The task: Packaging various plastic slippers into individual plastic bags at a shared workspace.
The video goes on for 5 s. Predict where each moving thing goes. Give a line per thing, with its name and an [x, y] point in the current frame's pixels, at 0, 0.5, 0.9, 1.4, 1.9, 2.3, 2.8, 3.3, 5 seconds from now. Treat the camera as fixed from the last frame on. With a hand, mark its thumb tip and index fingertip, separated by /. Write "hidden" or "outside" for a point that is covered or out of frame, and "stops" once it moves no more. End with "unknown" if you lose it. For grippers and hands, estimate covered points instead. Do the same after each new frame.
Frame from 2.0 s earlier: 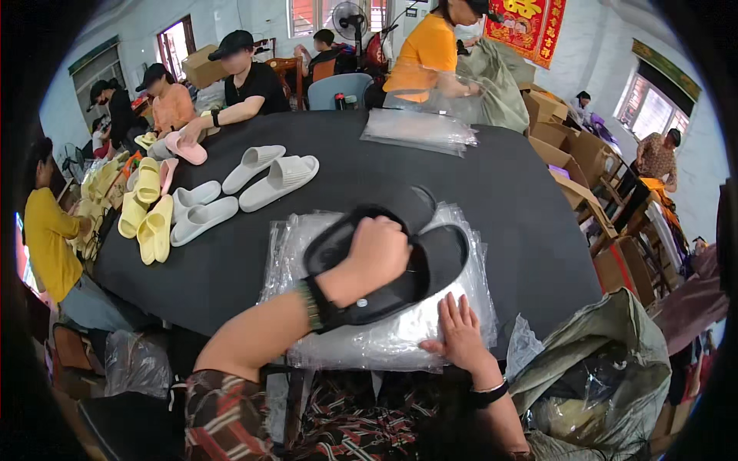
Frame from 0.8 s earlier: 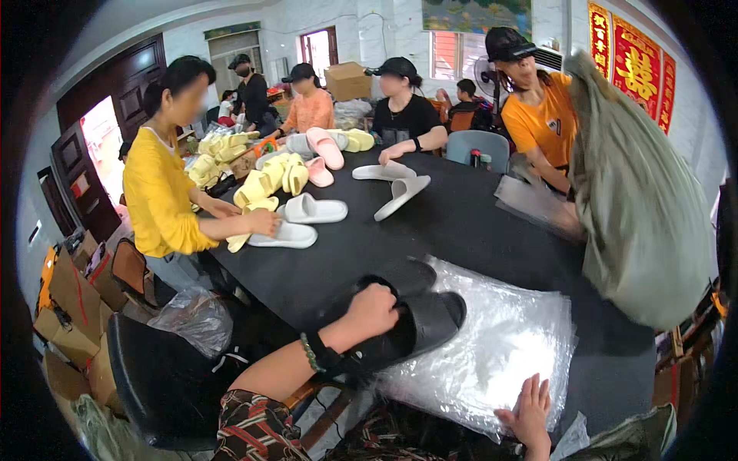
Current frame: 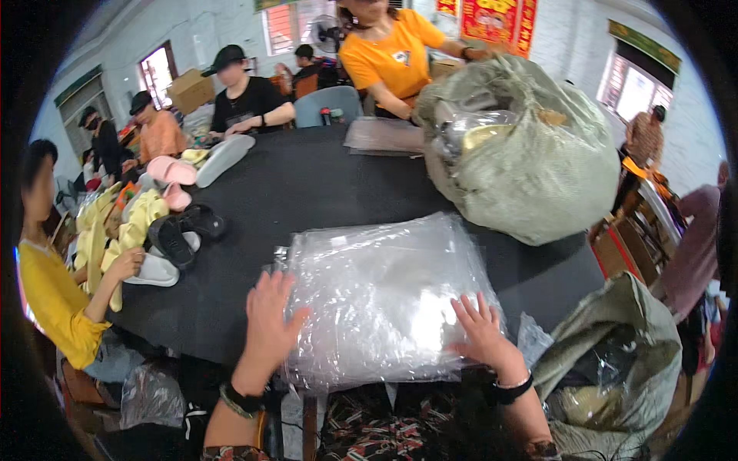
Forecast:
pair of black slippers: [600, 364] [600, 364] [600, 364] [600, 364] [600, 364] [600, 364] [601, 358] [595, 418] [387, 294]
clear plastic bag: [600, 362] [600, 362] [600, 362] [600, 362] [600, 362] [600, 362] [606, 356] [610, 405] [384, 297]
left hand: [298, 312]/[284, 279] [370, 385]/[389, 347] [369, 376]/[381, 343] [366, 371]/[372, 340] [359, 365]/[369, 342] [370, 355]/[367, 328] [374, 356]/[374, 328] [378, 360]/[380, 333] [351, 291]/[360, 295]
right hand: [448, 348]/[453, 303] [443, 370]/[441, 324] [459, 361]/[460, 323] [450, 367]/[442, 341] [470, 351]/[472, 348] [495, 364]/[505, 344] [597, 379]/[615, 368] [675, 381]/[676, 368] [428, 354]/[443, 299]

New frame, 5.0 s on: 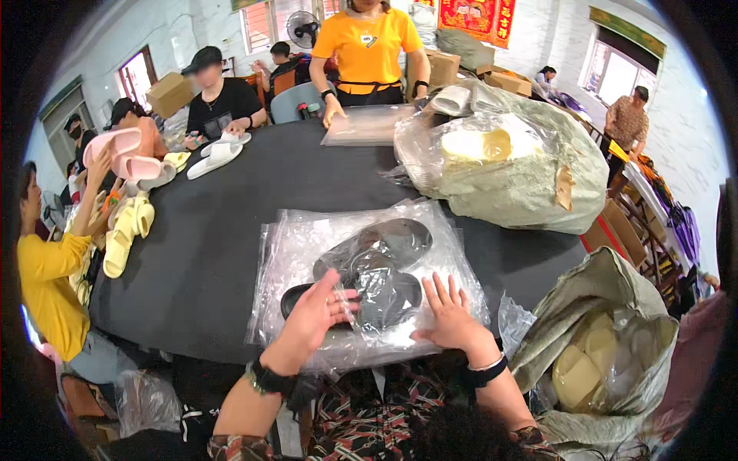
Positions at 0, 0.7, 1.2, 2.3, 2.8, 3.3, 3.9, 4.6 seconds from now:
pair of black slippers: [367, 274] [356, 279] [356, 279] [356, 279] [351, 283] [328, 287] [335, 223] [284, 248]
clear plastic bag: [367, 280] [361, 283] [360, 287] [362, 282] [355, 284] [349, 282] [399, 278] [389, 280]
left hand: [332, 274]/[342, 280] [338, 309]/[345, 302] [291, 309]/[301, 307] [279, 290]/[299, 266] [338, 300]/[360, 259] [319, 291]/[328, 284] [291, 239]/[296, 230] [281, 222]/[281, 216]

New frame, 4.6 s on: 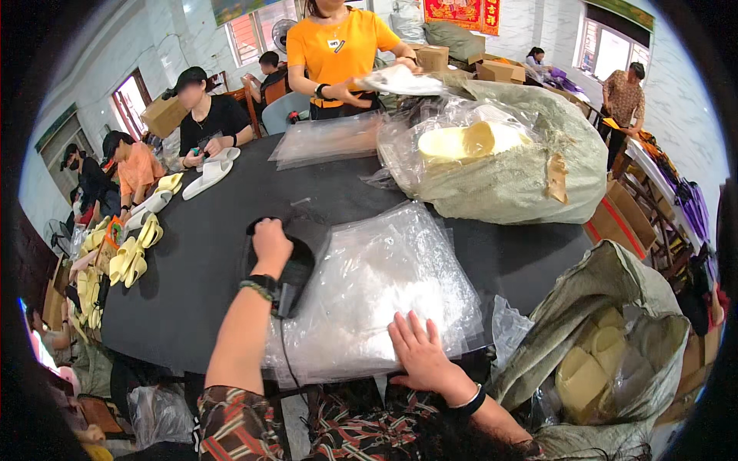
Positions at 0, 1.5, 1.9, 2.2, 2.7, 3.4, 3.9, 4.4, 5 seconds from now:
pair of black slippers: [280, 263] [376, 300] [307, 309] [144, 272] [157, 291] stops
clear plastic bag: [375, 294] [240, 322] [240, 322] [250, 319] [354, 295] [352, 290] hidden hidden hidden
left hand: [280, 236]/[279, 230] [387, 320]/[382, 318] [293, 309]/[294, 304] [142, 274]/[145, 275] [316, 237]/[316, 221] [289, 239]/[286, 239] [249, 266]/[229, 252] [263, 298]/[249, 284] [369, 340]/[356, 300]
right hand: [397, 381]/[395, 324] [466, 338]/[457, 317] [456, 336]/[454, 320] [444, 342]/[447, 322] [454, 260]/[458, 237] [439, 221]/[445, 225] [434, 263]/[453, 246] [418, 265]/[434, 233] [454, 263]/[463, 241]

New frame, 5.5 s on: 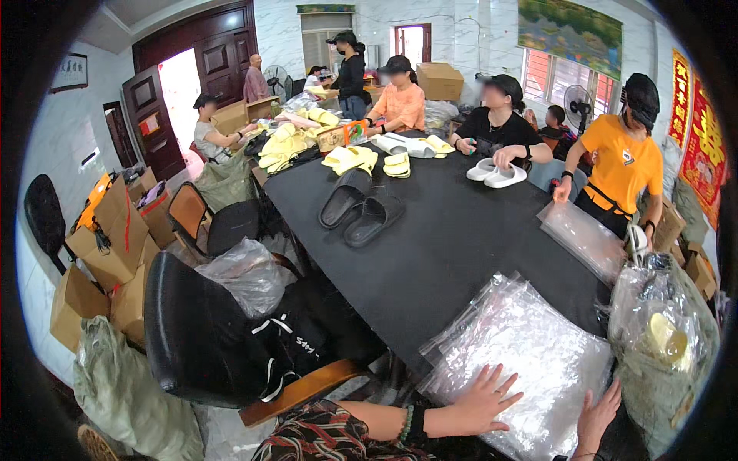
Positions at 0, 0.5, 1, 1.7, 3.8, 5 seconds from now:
clear plastic bag: hidden hidden hidden hidden [551, 377] [569, 388]
left hand: [506, 429]/[522, 392] [483, 423]/[500, 388] [458, 427]/[497, 384] [459, 423]/[502, 387] [541, 326]/[518, 318] [551, 275]/[551, 286]
right hand: [593, 396]/[616, 385] [507, 435]/[537, 407] outside/[598, 450] unknown

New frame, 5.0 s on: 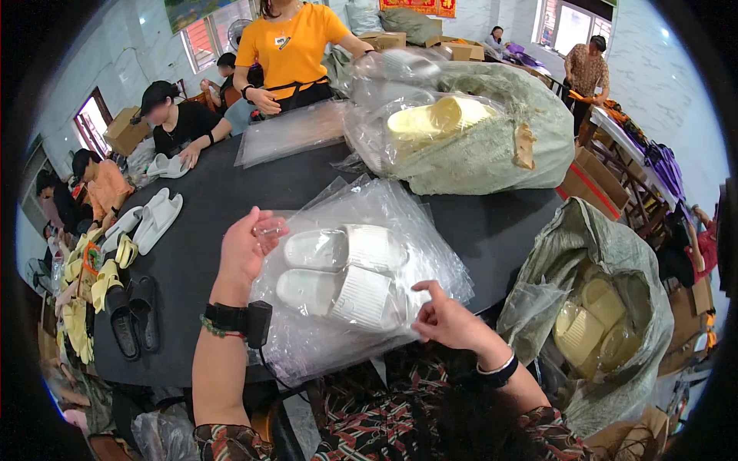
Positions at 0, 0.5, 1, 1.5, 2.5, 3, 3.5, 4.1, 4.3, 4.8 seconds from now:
pair of white slippers: [346, 277] [302, 284] [327, 296] [330, 296] [341, 283] [345, 283] [293, 296] [307, 219] [385, 253] [278, 235]
clear plastic bag: [355, 271] [322, 281] [337, 290] [339, 287] [344, 282] [352, 282] [352, 285] [374, 285] [345, 289] [344, 279]
left hand: [258, 207]/[271, 213] [201, 257]/[212, 261] [229, 267]/[255, 289] [255, 264]/[257, 271] [292, 332]/[288, 298] [329, 302]/[334, 263] [284, 305]/[293, 285] [306, 228]/[307, 216] [385, 246]/[382, 241] [280, 219]/[269, 220]
right hand: [416, 327]/[416, 294] [393, 292]/[383, 266] [426, 301]/[420, 281] [387, 228]/[394, 228] [427, 335]/[407, 258] [408, 313]/[418, 268] [405, 314]/[417, 266] [385, 347]/[390, 302] [383, 358]/[386, 308] [395, 362]/[390, 302]

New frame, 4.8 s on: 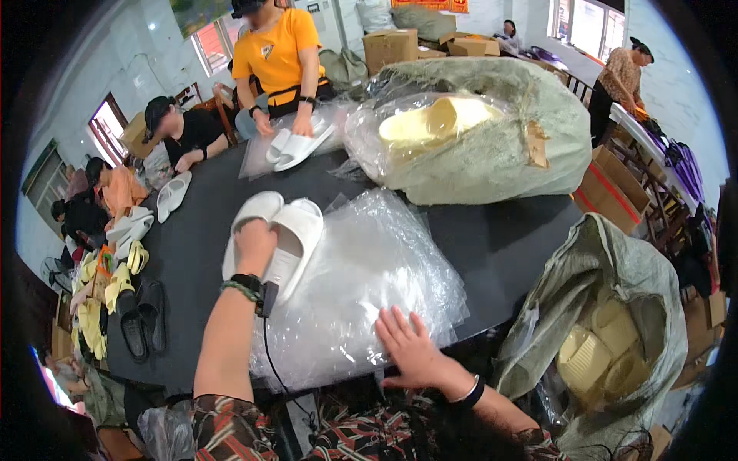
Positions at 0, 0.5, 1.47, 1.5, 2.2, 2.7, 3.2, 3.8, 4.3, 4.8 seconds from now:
pair of white slippers: [274, 244] [372, 319] [325, 243] [336, 245] [235, 279] [331, 314] [176, 272] [136, 305] stops
clear plastic bag: [357, 294] [357, 294] [357, 294] [357, 294] [357, 294] [357, 294] [357, 294] [357, 294] [345, 287] [340, 284]
left hand: [278, 227]/[267, 228] [368, 323]/[361, 317] [321, 232]/[320, 231] [330, 235]/[325, 235] [230, 263]/[227, 262] [332, 318]/[327, 316] [160, 284]/[163, 277] [225, 303]/[211, 289] [284, 329]/[258, 306] [270, 334]/[245, 318]
right hand: [386, 379]/[383, 318] [459, 284]/[427, 280] [454, 290]/[430, 276] [452, 291]/[429, 276] unknown

